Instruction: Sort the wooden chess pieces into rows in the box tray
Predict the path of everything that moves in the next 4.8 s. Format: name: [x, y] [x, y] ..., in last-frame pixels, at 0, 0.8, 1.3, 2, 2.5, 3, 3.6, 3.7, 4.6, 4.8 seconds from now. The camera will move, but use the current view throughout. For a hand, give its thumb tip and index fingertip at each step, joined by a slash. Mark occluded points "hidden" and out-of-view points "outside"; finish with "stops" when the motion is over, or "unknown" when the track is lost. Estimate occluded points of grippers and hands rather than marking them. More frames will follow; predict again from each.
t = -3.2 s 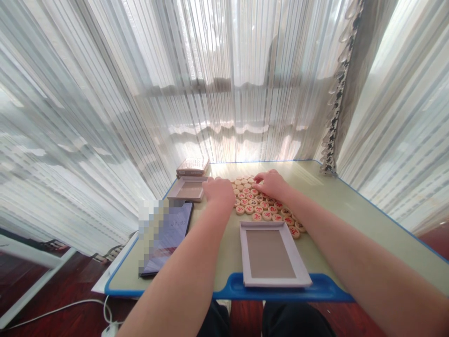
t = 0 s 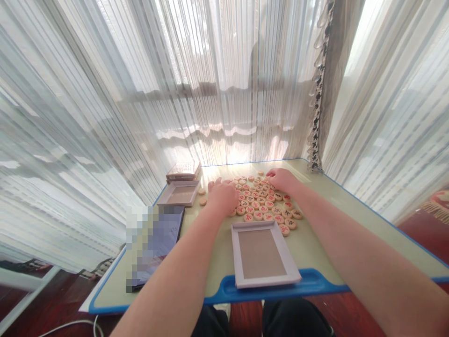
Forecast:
left hand: [236, 190]/[235, 190] [228, 198]/[230, 201] [231, 194]/[231, 197] [233, 196]/[237, 196] [236, 196]/[236, 199] [239, 196]/[239, 198] [233, 194]/[235, 198] [233, 195]/[235, 199] [233, 191]/[237, 187] [232, 192]/[236, 188]
right hand: [270, 179]/[266, 177] [253, 198]/[250, 197] [246, 195]/[243, 196] [242, 198]/[239, 193] [243, 196]/[241, 191] [243, 196]/[241, 192] [241, 194]/[241, 195] [241, 193]/[242, 194] [244, 190]/[241, 189] [242, 192]/[240, 192]

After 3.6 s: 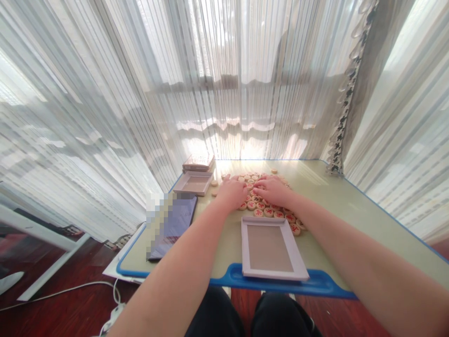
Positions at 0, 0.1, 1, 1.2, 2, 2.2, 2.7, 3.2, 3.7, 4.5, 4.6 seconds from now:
round wooden chess piece with red character: hidden hidden [250, 184] [251, 188] [250, 181] [260, 172] [262, 201] [265, 242] [252, 234] [247, 227] [247, 227]
left hand: [245, 187]/[246, 192] [244, 188]/[245, 193] [245, 185]/[249, 181] [243, 186]/[248, 182] [239, 184]/[245, 177] [241, 178]/[247, 181] [256, 185]/[261, 184] [238, 211]/[240, 214] [244, 219]/[242, 225] [239, 214]/[243, 218] [238, 209]/[243, 214]
right hand: [253, 189]/[252, 189] [253, 188]/[253, 189] [256, 184]/[253, 184] [253, 187]/[251, 186] [253, 181]/[252, 180] [259, 172]/[259, 170] [272, 219]/[260, 207] [274, 219]/[268, 216] [253, 236]/[253, 235] [279, 209]/[277, 210] [309, 184]/[305, 186]

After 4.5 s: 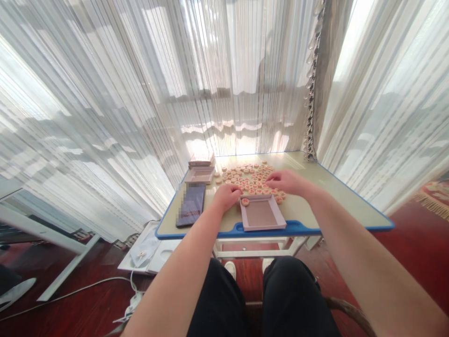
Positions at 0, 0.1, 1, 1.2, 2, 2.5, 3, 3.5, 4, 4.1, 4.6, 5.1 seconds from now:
left hand: [238, 193]/[241, 197] [237, 190]/[241, 194] [250, 169]/[250, 174] [251, 165]/[251, 171] [248, 173]/[246, 181] [253, 177]/[251, 184] [262, 178]/[260, 184] [265, 179]/[263, 184] [263, 181]/[265, 185] [263, 181]/[264, 186] [265, 175]/[263, 183] [265, 179]/[263, 187]
right hand: [266, 186]/[266, 188] [287, 168]/[285, 170] [278, 179]/[274, 178] [276, 176]/[272, 177] [271, 182]/[269, 179] [274, 175]/[274, 174] [266, 182]/[265, 170] [265, 180]/[272, 180] [267, 179]/[263, 175] [267, 180]/[263, 174] [267, 182]/[265, 176] [265, 185]/[263, 180]

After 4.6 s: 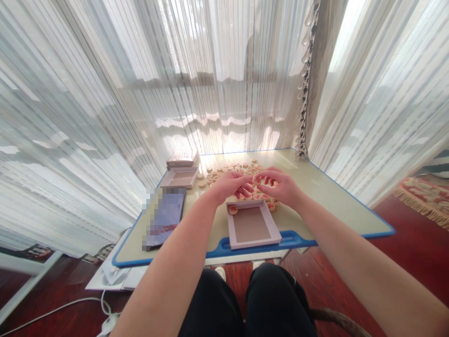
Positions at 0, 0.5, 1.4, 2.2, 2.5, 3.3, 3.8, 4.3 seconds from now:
round wooden chess piece with red character: hidden hidden [257, 190] [244, 208] [237, 221] stops
left hand: [257, 178]/[254, 186] [256, 183]/[254, 191] [255, 186]/[253, 193] [232, 191]/[231, 197] [231, 209]/[233, 204] [227, 208]/[230, 208] stops
right hand: [259, 186]/[256, 178] [257, 189]/[254, 183] [258, 192]/[256, 185] [244, 215]/[245, 211] [237, 225]/[236, 224] [236, 227]/[238, 224] [236, 226]/[234, 223] [243, 219]/[237, 217]

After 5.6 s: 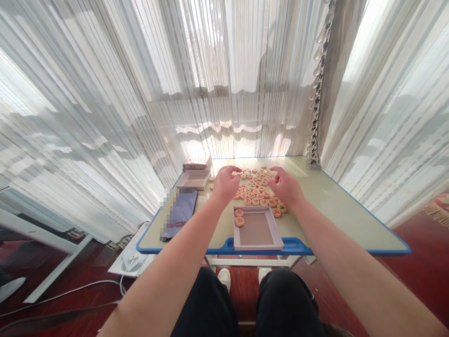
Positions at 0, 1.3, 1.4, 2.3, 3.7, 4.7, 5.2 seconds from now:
left hand: [235, 178]/[241, 172] [250, 172]/[255, 168] [249, 169]/[255, 167] [249, 173]/[256, 171] [251, 175]/[249, 172] [250, 177]/[253, 171] [254, 174]/[256, 173]
right hand: [270, 180]/[270, 171] [273, 179]/[270, 175] [269, 176]/[268, 174] [260, 179]/[261, 178] [256, 173]/[254, 170] stops

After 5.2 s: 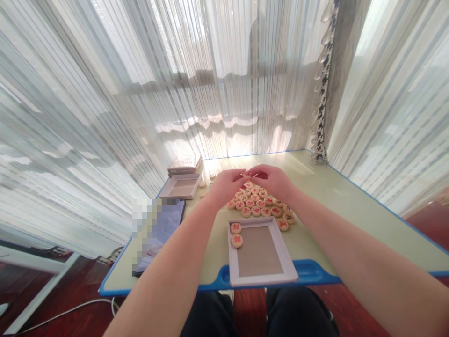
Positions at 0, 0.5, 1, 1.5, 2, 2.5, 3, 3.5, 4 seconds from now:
round wooden chess piece with red character: hidden hidden hidden hidden [244, 182] [245, 183] [239, 197] [231, 224] [224, 224]
left hand: [252, 178]/[253, 176] [248, 184]/[248, 177] [247, 184]/[246, 182] [244, 181]/[247, 185] [245, 187]/[246, 183] [245, 188]/[244, 183] [241, 200]/[245, 190] [235, 229]/[240, 214] [233, 224]/[232, 216]
right hand: [250, 179]/[248, 175] [249, 180]/[247, 177] [247, 182]/[246, 179] [246, 181]/[245, 179] [246, 186]/[246, 182] [248, 187]/[245, 182] [243, 197]/[237, 191] [241, 228]/[235, 222] [251, 208]/[249, 205]

